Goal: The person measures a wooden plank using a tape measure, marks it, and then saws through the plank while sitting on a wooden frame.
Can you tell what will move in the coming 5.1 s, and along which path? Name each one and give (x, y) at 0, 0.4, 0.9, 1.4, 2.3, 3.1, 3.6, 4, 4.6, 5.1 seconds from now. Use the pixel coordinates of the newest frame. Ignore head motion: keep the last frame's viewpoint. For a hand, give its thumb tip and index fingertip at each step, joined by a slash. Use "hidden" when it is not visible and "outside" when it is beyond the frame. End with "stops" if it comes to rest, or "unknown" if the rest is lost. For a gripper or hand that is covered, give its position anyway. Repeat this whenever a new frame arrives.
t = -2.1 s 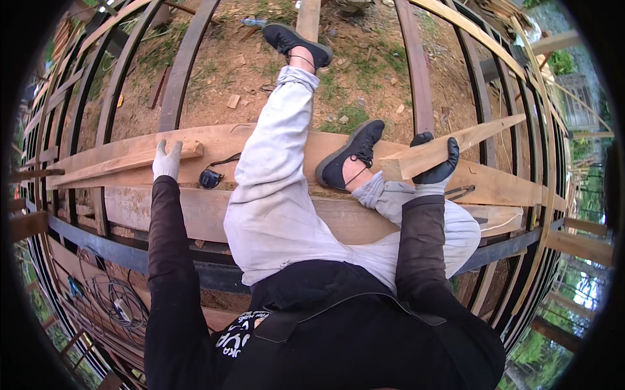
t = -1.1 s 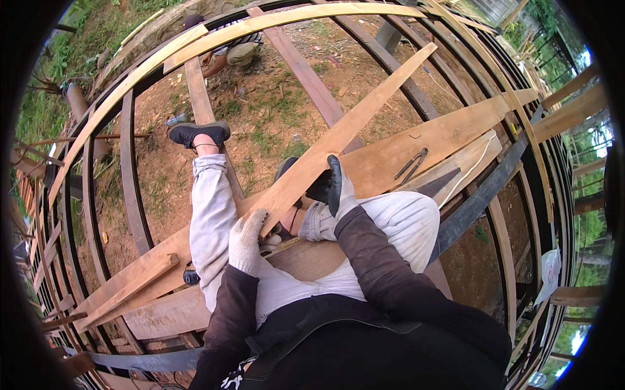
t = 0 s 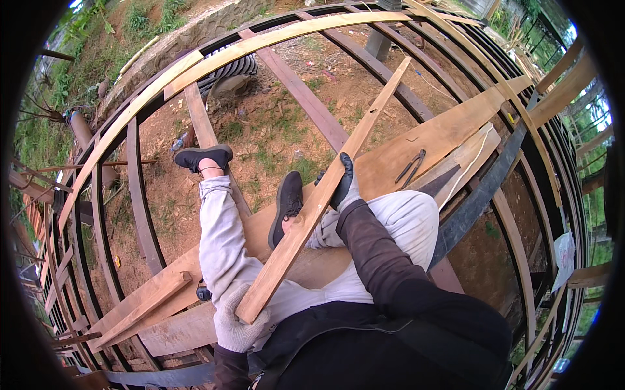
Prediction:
long light wooden beam with a dark knot: (337, 173) (354, 159) (400, 145) (417, 127) (406, 126) (404, 127) (418, 133) (422, 133) (400, 133) (424, 139)
left hand: (265, 314)/(242, 289) (277, 277)/(274, 268) (381, 230)/(389, 215) (400, 223)/(351, 144) (409, 204)/(370, 149) (388, 207)/(359, 157) (416, 200)/(387, 155) (414, 217)/(388, 149) (391, 208)/(381, 145) (411, 232)/(394, 173)
right hand: (342, 155)/(328, 165) (356, 139)/(362, 146) (439, 155)/(397, 135) (436, 134)/(413, 114) (435, 136)/(414, 114) (419, 124)/(407, 114) (442, 110)/(418, 109) (439, 111)/(411, 103) (426, 119)/(394, 109) (454, 131)/(411, 121)

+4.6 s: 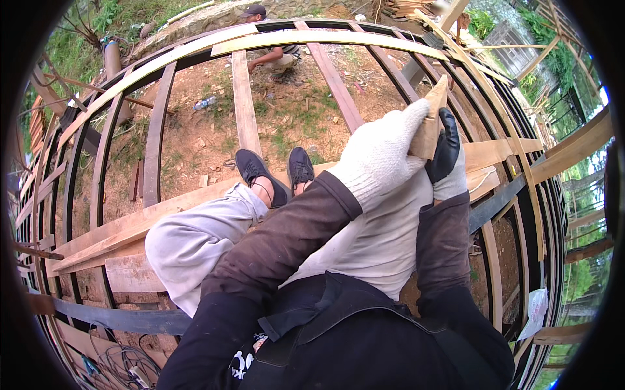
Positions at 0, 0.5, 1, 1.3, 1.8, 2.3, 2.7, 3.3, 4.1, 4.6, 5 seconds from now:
long light wooden beam with a dark knot: (432, 112) (447, 121) (435, 114) (449, 123) (435, 119) (366, 82) (378, 61) (390, 39) (465, 38) (482, 14) outside
left hand: (419, 156)/(423, 105) (432, 175)/(428, 125) (436, 158)/(400, 116) (443, 165)/(423, 138) (421, 142)/(401, 130) (304, 90)/(297, 83) (239, 33)/(237, 37) (299, 24)/(298, 38) (418, 5)/(405, 20) (473, 26)/(462, 41) (524, 9)/(505, 28)
right hand: (449, 112)/(427, 103) (467, 129)/(436, 116) (418, 139)/(436, 118) (443, 138)/(448, 130) (445, 114)/(435, 118) (406, 96)/(402, 102) (378, 45)/(385, 45) (364, 47)/(348, 58) outside/(431, 2) outside/(451, 14) unknown

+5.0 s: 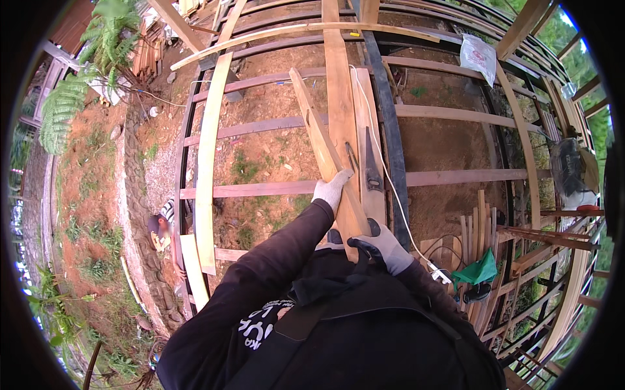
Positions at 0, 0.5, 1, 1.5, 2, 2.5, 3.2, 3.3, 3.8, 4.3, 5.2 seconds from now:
long light wooden beam with a dark knot: (327, 161) (361, 153) (360, 130) (357, 130) (376, 140) (372, 181) (381, 169) (387, 166) (406, 156) (370, 114) (385, 132)
left hand: (349, 171)/(346, 175) (359, 140)/(365, 144) (347, 129)/(359, 127) (339, 121)/(361, 120) (351, 140)/(369, 143) (366, 194)/(364, 194) (372, 202)/(373, 205) (380, 202)/(382, 206) (405, 181)/(408, 183) (332, 99)/(368, 103) (374, 125)/(386, 128)
right hand: (350, 241)/(357, 226) (377, 197)/(369, 190) (389, 140)/(354, 139) (381, 133)/(342, 135) (389, 151)/(353, 151) (402, 257)/(395, 257) (403, 252)/(396, 245) (400, 245)/(393, 239) (423, 234)/(429, 206) (369, 173)/(396, 123) (415, 175)/(413, 149)

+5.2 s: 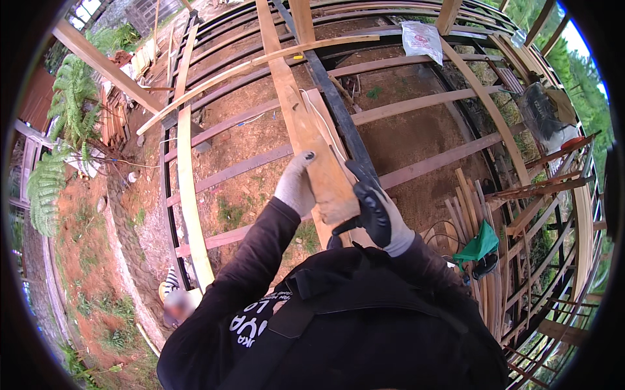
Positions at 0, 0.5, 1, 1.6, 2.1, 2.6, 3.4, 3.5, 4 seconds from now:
long light wooden beam with a dark knot: (320, 161) (373, 202) (370, 213) (379, 165) (423, 156) (504, 147) (442, 268) (438, 263) (422, 306)
left hand: (311, 156)/(326, 154) (346, 176)/(351, 188) (369, 189)/(369, 191) (353, 105)/(370, 106) (424, 81)/(433, 81) (413, 228)/(414, 209) (374, 261)/(372, 254) (362, 258)/(366, 246) (351, 272)/(363, 254)
right hand: (352, 196)/(350, 169) (448, 313)/(448, 285) (442, 354)/(452, 332) (418, 317)/(432, 298) (399, 301)/(414, 301) (476, 275)/(495, 260) (408, 259)/(403, 250) (411, 261)/(407, 256) (410, 294)/(409, 290)

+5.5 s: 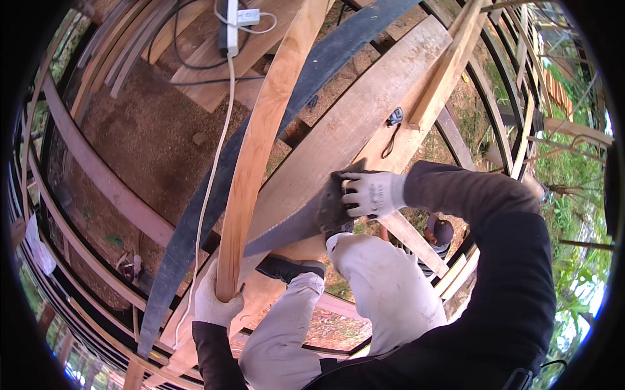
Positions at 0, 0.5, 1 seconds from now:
long light wooden beam with a dark knot: (259, 141) (331, 104) (357, 105)
hand saw with a black handle: (305, 221) (428, 157) (416, 157)
left hand: (240, 293)/(222, 262) (287, 206)/(272, 177) (289, 199)/(277, 179)
right hand: (368, 221)/(356, 214) (392, 181)/(401, 180) (369, 184)/(384, 175)

